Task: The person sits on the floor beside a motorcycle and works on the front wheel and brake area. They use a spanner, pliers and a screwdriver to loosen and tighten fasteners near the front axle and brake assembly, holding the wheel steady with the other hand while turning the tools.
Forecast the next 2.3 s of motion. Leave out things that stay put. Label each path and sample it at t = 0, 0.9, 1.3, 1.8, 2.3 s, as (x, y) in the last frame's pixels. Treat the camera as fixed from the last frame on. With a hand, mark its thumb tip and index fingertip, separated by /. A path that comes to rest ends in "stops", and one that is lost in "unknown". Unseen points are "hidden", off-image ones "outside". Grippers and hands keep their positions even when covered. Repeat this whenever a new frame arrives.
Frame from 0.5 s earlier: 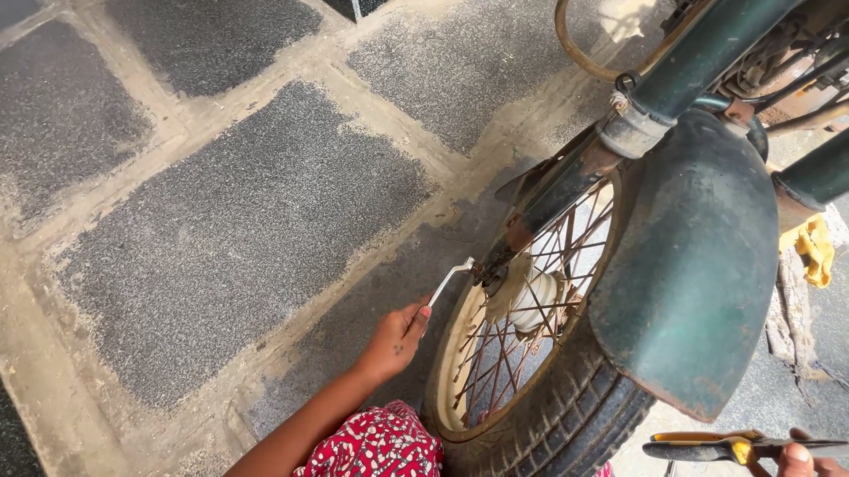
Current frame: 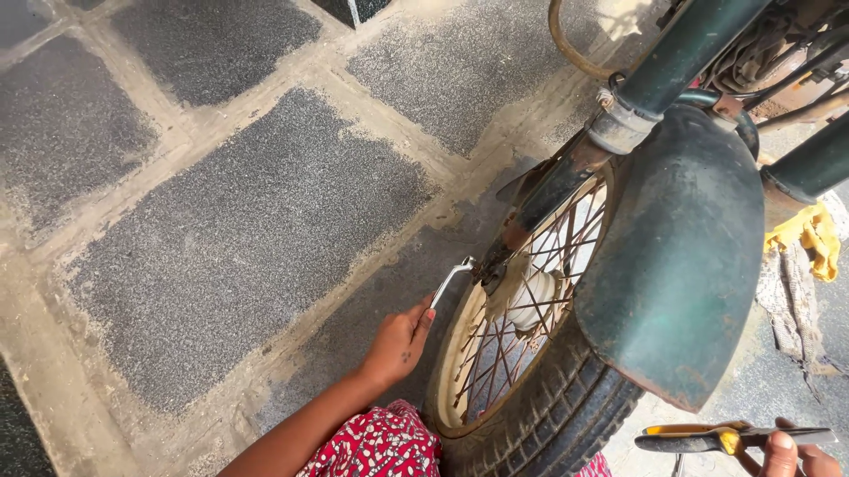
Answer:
silver ring spanner: (432, 302) (432, 298) (437, 300) (419, 286) (432, 303)
pliers with yellow and black handles: (727, 439) (734, 442) (736, 454) (743, 476) outside
right hand: (782, 439)/(785, 451) (789, 448)/(790, 451) (797, 460)/(792, 456) outside outside

